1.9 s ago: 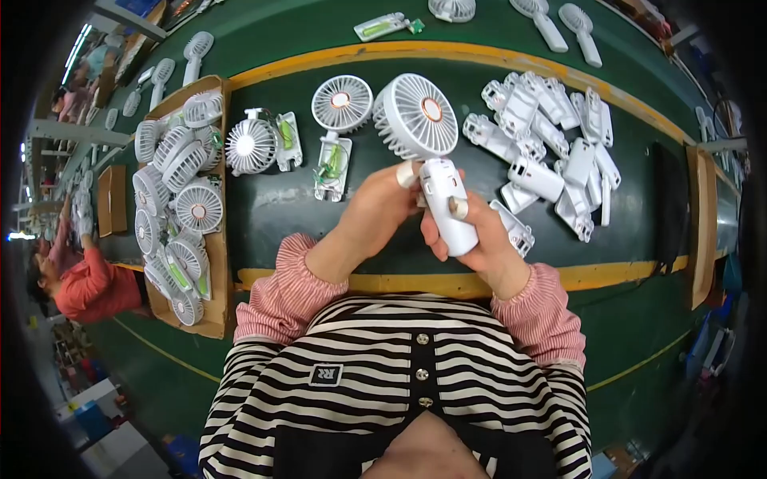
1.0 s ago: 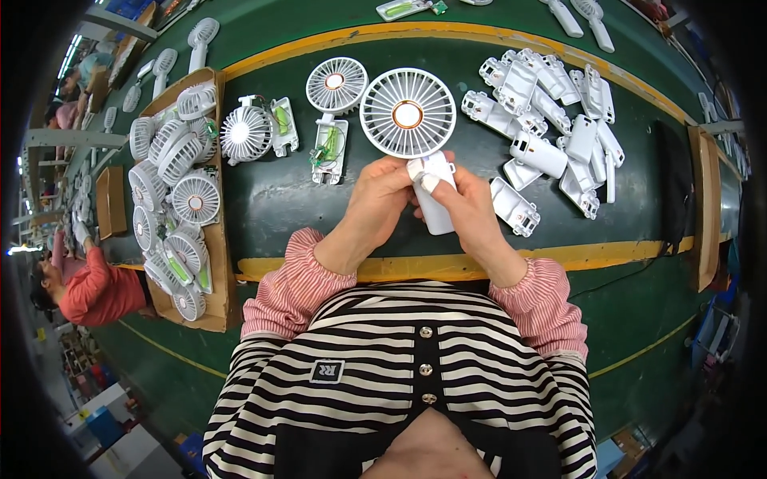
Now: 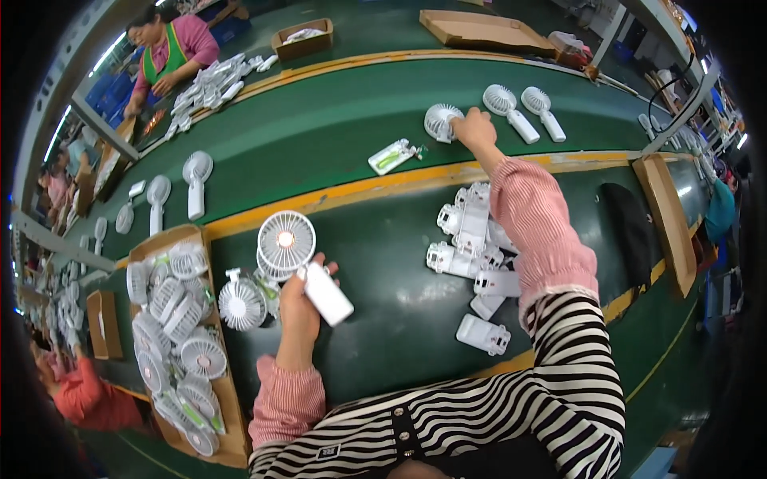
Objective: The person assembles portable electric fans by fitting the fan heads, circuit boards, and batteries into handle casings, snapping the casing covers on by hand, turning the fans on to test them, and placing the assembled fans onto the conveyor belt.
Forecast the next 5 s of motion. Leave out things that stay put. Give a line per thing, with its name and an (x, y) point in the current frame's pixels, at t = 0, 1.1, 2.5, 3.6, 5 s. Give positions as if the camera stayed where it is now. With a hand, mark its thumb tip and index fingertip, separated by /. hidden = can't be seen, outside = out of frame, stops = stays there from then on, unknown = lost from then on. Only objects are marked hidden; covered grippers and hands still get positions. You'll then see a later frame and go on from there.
white handheld fan: (296, 257) (295, 318) (404, 364) (395, 311) (400, 313)
white fan with wired open handle: (441, 123) (313, 243) (322, 304) stops
white handle cover: (326, 295) (305, 390) (387, 400) (425, 328) (430, 322)
left hand: (302, 269)/(315, 256) (326, 370)/(327, 320) (406, 408)/(421, 373) (393, 326)/(408, 324) (406, 338)/(414, 337)
right hand: (453, 120)/(471, 116) (309, 221)/(318, 229) (411, 309)/(410, 320) (438, 338)/(441, 315) (425, 342)/(418, 334)

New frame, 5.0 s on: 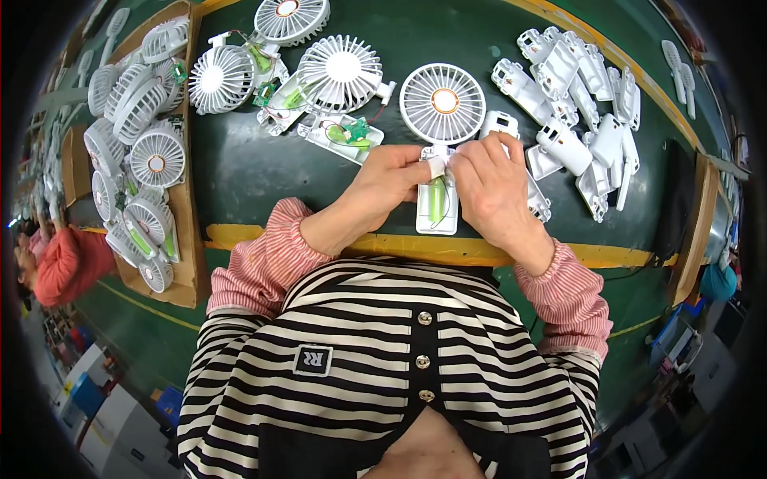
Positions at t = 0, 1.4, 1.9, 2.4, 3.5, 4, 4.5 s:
white handle cover: (564, 147) (564, 147) (564, 147) (561, 141) (565, 146) (560, 146) (491, 214)
white handle cover: (536, 200) (536, 200) (536, 200) (536, 200) (524, 179) (531, 192) (531, 192)
left hand: (438, 162)/(445, 165) (439, 157)/(445, 155) (433, 149)/(442, 150) (438, 148)/(449, 146) (440, 157)/(449, 156) (443, 158)/(454, 151) (445, 152)/(456, 150)
right hand: (461, 177)/(458, 162) (465, 167)/(460, 158) (544, 173)/(545, 147) (563, 173)/(564, 133) (524, 196)/(529, 168) (565, 169)/(577, 138) (485, 234)/(514, 191)

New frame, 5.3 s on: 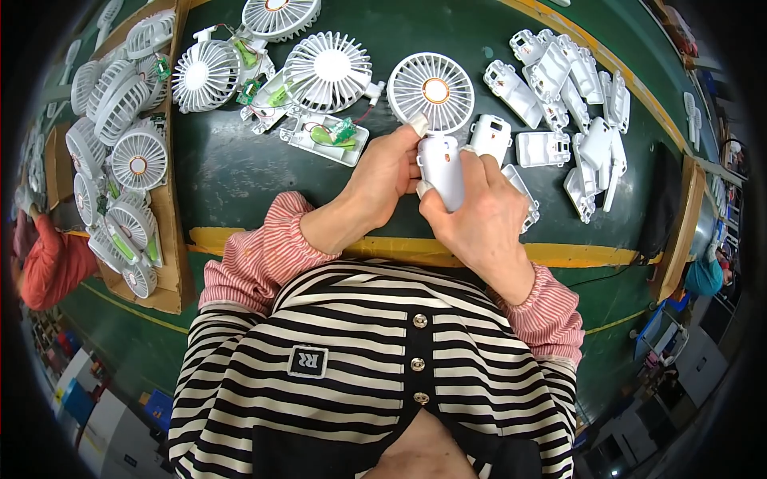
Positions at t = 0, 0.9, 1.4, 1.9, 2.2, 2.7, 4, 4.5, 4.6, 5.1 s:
white handheld fan: (434, 117) (432, 114) (428, 113) (427, 116) (433, 118) (431, 104) outside outside outside hidden
white fan with green battery: hidden hidden hidden hidden hidden hidden outside outside (473, 4) (516, 153)
white handle cover: (441, 171) (444, 178) (441, 181) (438, 186) (445, 188) (447, 175) outside outside outside hidden
left hand: (418, 117)/(442, 134) (436, 138)/(445, 142) (432, 138)/(440, 142) (433, 142)/(443, 144) (445, 159)/(452, 150) (449, 157)/(455, 137) (409, 137)/(404, 96) (340, 68)/(340, 46) (335, 65)/(339, 44) (376, 116)/(372, 77)
right hand: (438, 191)/(465, 163) (438, 204)/(473, 161) (435, 196)/(449, 187) (430, 188)/(425, 187) (429, 189)/(427, 175) (437, 182)/(433, 166) outside outside outside (532, 155)/(563, 123)

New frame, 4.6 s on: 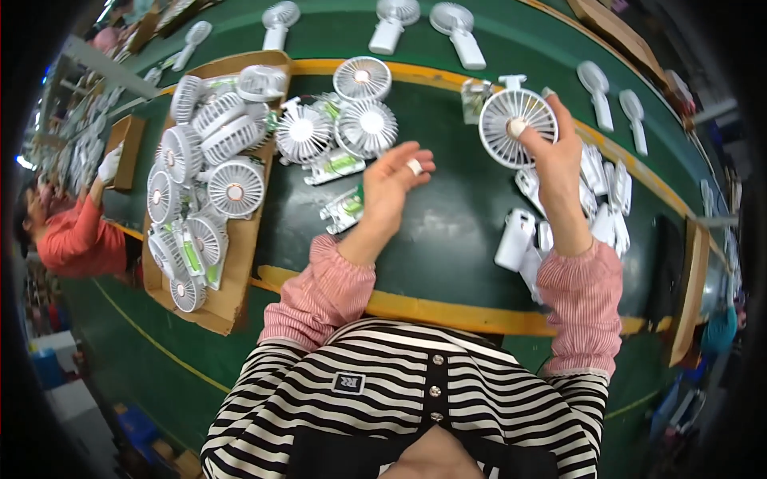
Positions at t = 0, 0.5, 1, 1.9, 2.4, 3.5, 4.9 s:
white fan with green battery: (515, 127) (539, 239) (547, 208) (516, 265) (488, 235) (478, 227) (475, 205)
left hand: (415, 162)/(418, 145) (444, 206)/(445, 177) (445, 260)/(467, 236) (463, 235)/(473, 242) (468, 268)/(479, 249) (467, 244)/(468, 251) (460, 206)/(480, 214)
right hand: (519, 124)/(542, 98) (550, 239)/(574, 214) (559, 200)/(567, 179) (547, 260)/(539, 211) (493, 189)/(483, 180) (491, 274)/(491, 264) (499, 228)/(497, 222)

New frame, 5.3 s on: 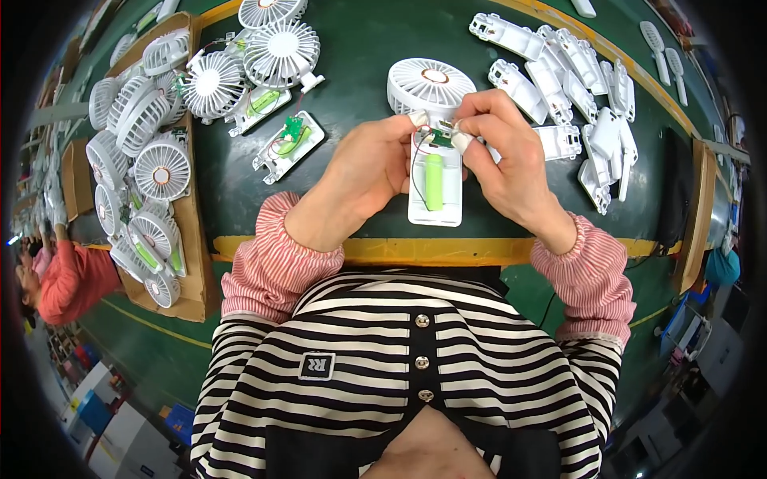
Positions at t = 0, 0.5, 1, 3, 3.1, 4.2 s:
left hand: (417, 117)/(450, 122) (415, 119)/(442, 126) (413, 123)/(440, 132) (403, 135)/(424, 143) (404, 136)/(424, 143) (425, 162)/(434, 159)
right hand: (470, 135)/(464, 132) (470, 144)/(460, 133) (463, 158)/(458, 146) (465, 153)/(456, 146) (465, 153)/(456, 145) (455, 167)/(454, 162)

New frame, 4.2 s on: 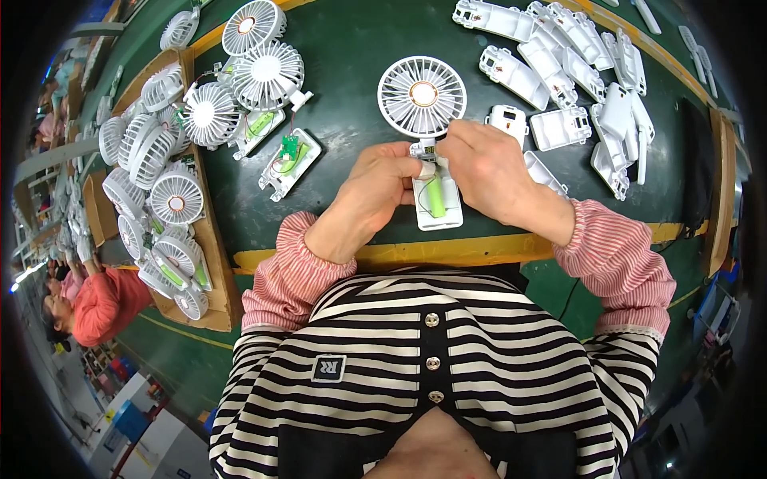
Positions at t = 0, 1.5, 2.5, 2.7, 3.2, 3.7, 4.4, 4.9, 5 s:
white fan with green battery: (424, 122) (387, 105) (413, 124) (413, 125) (421, 130) (424, 133) (420, 127) stops
white handle cover: (544, 175) (544, 175) (531, 187) (518, 186) (518, 186) (518, 186) (523, 187) (419, 196) (421, 191)
left hand: (423, 162)/(434, 157) (404, 133)/(418, 134) (425, 152)/(436, 151) (428, 158)/(439, 152) (430, 167)/(437, 155) (434, 171)/(444, 159) (427, 149)/(442, 152) (395, 127)/(436, 139) (396, 126)/(437, 139)
right hand: (456, 164)/(453, 159) (467, 228)/(465, 192) (539, 212)/(557, 180) (500, 217)/(526, 164) (460, 218)/(472, 159) (460, 217)/(457, 172) (529, 211)/(547, 178) (442, 224)/(451, 171) (444, 215)/(454, 164)

